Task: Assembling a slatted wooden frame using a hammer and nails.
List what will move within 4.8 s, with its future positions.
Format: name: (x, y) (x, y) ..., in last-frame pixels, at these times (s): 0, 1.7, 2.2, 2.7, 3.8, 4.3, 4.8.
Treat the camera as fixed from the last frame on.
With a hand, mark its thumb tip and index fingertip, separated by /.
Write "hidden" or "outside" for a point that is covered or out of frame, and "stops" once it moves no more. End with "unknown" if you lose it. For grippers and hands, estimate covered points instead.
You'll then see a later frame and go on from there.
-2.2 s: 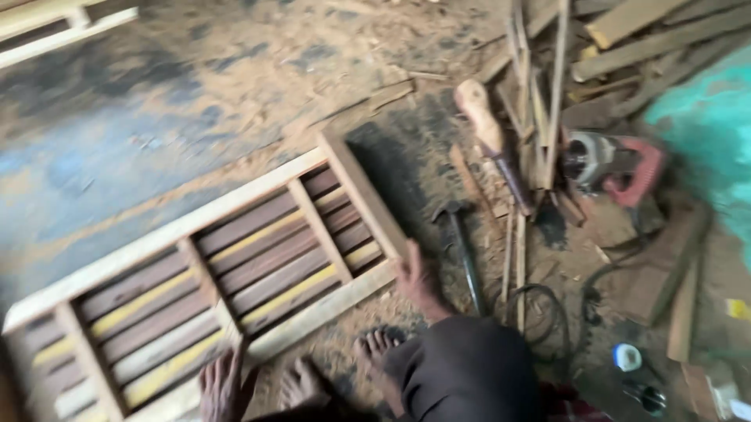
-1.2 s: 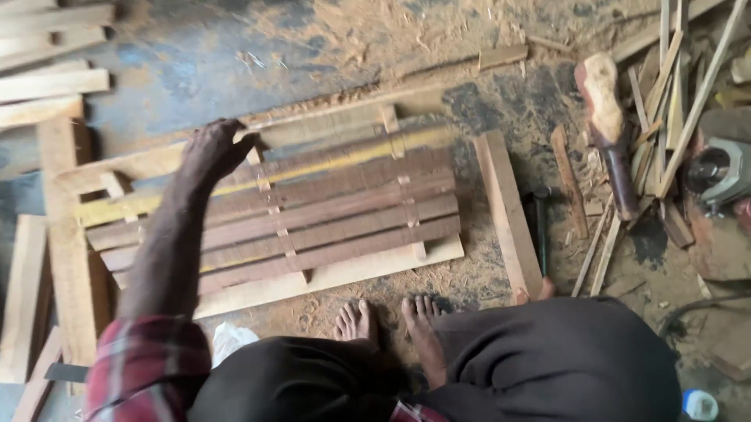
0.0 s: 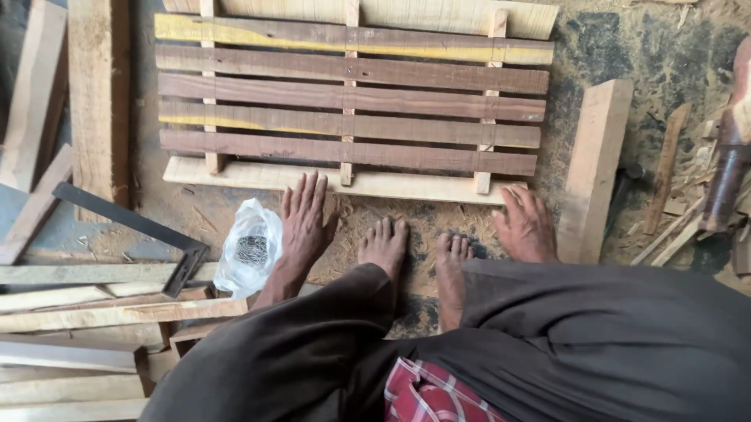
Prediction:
slatted wooden frame with pale side rails: (350, 98) (350, 98) (350, 98) (350, 98) (328, 85) outside hidden
left hand: (339, 215)/(323, 180) (66, 222)/(69, 233) outside (5, 317)/(20, 275) (268, 168)/(274, 159) outside outside
right hand: (494, 218)/(506, 189) (541, 184)/(501, 181) unknown

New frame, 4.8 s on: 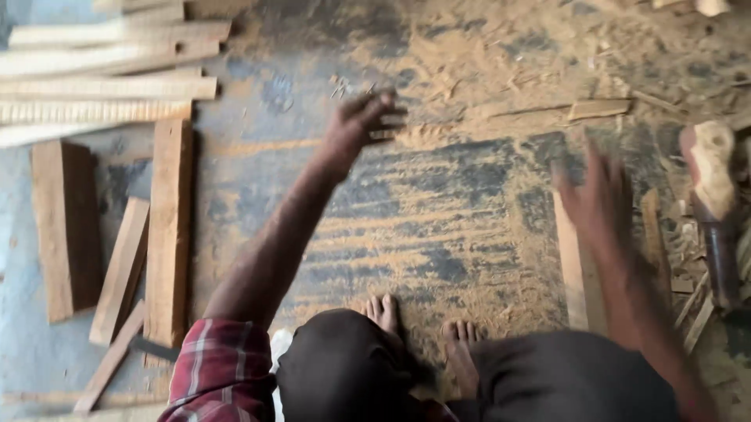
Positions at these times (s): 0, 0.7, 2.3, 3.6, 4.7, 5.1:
yellow and brown slatted panel with three crossbars: hidden hidden (679, 178) (318, 254) (376, 255) (376, 279)
short thick wooden block: (577, 264) (577, 264) (577, 264) (577, 264) (629, 329) (560, 280)
left hand: (384, 96)/(392, 87) (529, 152)/(531, 123) (605, 282)/(635, 203) (125, 296)/(143, 281) (384, 283)/(366, 258) (381, 304)/(367, 278)
right hand: (560, 179)/(592, 146) (622, 283)/(664, 262) (697, 304)/(680, 295) (480, 255)/(499, 223) (622, 355)/(665, 334) (552, 307)/(587, 280)

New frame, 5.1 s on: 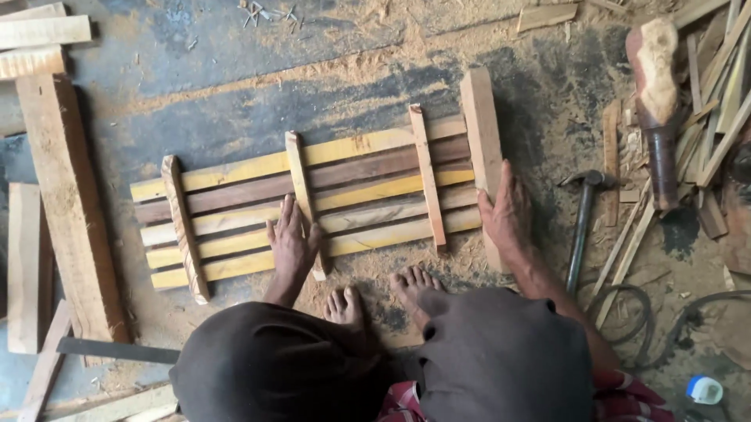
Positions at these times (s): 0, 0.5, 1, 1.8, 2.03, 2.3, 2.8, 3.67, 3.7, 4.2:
short thick wooden block: (486, 164) (484, 147) (475, 150) stops
claw hammer: (581, 226) (581, 226) (547, 197) (358, 97) (273, 14) outside hidden hidden hidden outside
long plank with orange saw marks: (30, 62) (30, 62) (30, 62) (30, 62) (30, 62) (30, 62) (30, 62) outside outside outside
long pale plank: (42, 32) (42, 32) (42, 32) (42, 32) (42, 32) (42, 32) outside hidden hidden hidden
left hand: (315, 225)/(293, 201) (320, 226)/(294, 196) (211, 219)/(179, 204) (132, 198)/(92, 190) (156, 174)/(116, 169) (154, 160)/(117, 157) (164, 163)/(126, 158) (175, 166)/(139, 162) (175, 166)/(139, 162) (161, 167)/(126, 162)
right hand: (480, 191)/(509, 159) (480, 178)/(508, 144) (541, 212)/(571, 199) (441, 109)/(453, 108) (362, 34)/(365, 28) outside (92, 56)/(64, 23) (104, 67)/(76, 31) (107, 62)/(86, 31) outside

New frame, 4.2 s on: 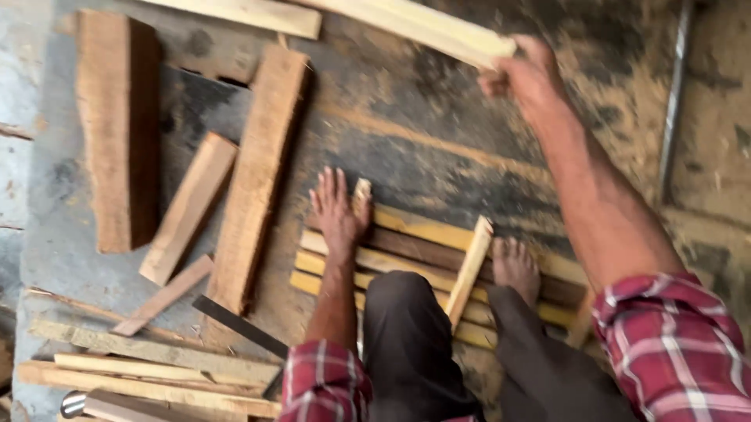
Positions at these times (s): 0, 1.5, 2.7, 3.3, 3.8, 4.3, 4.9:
short thick wooden block: (641, 344) (641, 344) (641, 344) (613, 351) (631, 351) (632, 357) (632, 357)
claw hammer: (676, 88) (676, 88) (676, 88) (676, 88) (676, 88) (676, 88) (709, 186)
long plank with orange saw marks: (393, 18) (369, 211) (506, 225) (501, 229) (509, 230) (516, 234) (516, 234)
left hand: (367, 195)/(338, 171) (302, 170)/(347, 151) (501, 239)/(500, 216) (495, 241)/(512, 224) (497, 242)/(517, 229) (522, 196)/(520, 185) (554, 130)/(558, 122)
right hand: (495, 59)/(495, 44) (451, 273)/(432, 262) (649, 284)/(644, 260) (618, 333)/(654, 322) (625, 334)/(663, 323) (676, 237)/(707, 221) (704, 196)/(703, 196)

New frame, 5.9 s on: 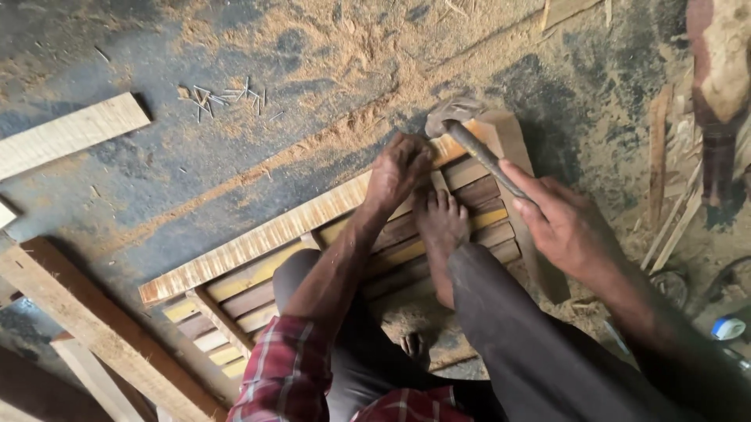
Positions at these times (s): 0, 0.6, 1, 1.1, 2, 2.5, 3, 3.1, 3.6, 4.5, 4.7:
claw hammer: (490, 162) (482, 171) (559, 122) (553, 126) (487, 158) (485, 151) (486, 163) (463, 175) (487, 162) (462, 188) (484, 140)
left hand: (428, 156)/(426, 151) (431, 163)/(427, 153) (425, 185)/(422, 153) (425, 185)/(422, 153) (426, 183)/(424, 151) (424, 183)/(422, 152) (423, 184)/(420, 153) (424, 179)/(422, 148) (424, 182)/(413, 146) stops
right hand: (518, 205)/(509, 165) (512, 210)/(501, 172) (571, 179)/(577, 131) (567, 182)/(572, 135) (517, 204)/(504, 163) (517, 204)/(508, 161) (510, 214)/(502, 177) (496, 221)/(487, 182) (510, 205)/(505, 160) (502, 232)/(488, 199) (503, 208)/(498, 160)

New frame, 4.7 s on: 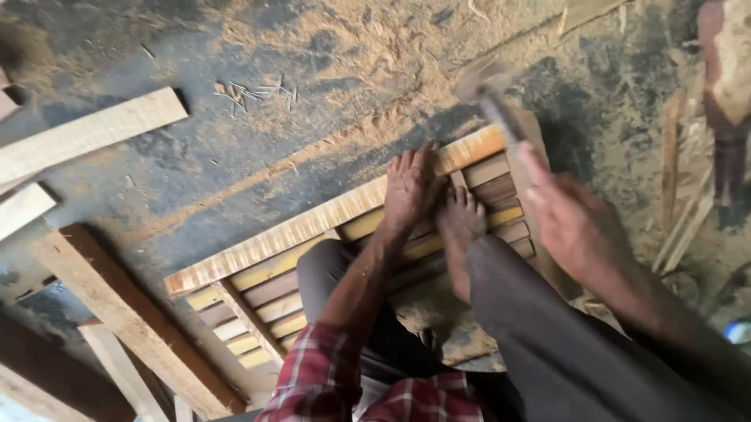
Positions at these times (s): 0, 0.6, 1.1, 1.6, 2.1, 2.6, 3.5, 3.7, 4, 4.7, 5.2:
claw hammer: (509, 131) (483, 156) (522, 160) (530, 141) (497, 170) (468, 163) (221, 286) (202, 284) (207, 286) (209, 277) (226, 270)
steel nail: hidden hidden hidden (281, 65) (262, 203) (188, 276) (215, 292) (215, 292) (216, 298) (223, 288) (223, 288)
left hand: (441, 176)/(426, 135) (437, 171)/(425, 132) (300, 93)/(291, 89) (273, 95)/(274, 86) (267, 207)/(265, 204) (192, 278)/(189, 275) (219, 294)/(212, 293) (218, 295)/(211, 294) (214, 300)/(210, 299) (244, 284)/(184, 314) (184, 300)/(191, 309)
right hand: (524, 201)/(522, 152) (504, 208)/(501, 166) (533, 207)/(538, 162) (537, 193)/(545, 147) (515, 213)/(515, 173) (492, 202)/(483, 160) (258, 281)/(222, 279) (248, 286)/(209, 283) (253, 284)/(215, 283) (253, 277)/(215, 272) (260, 269)/(225, 263)

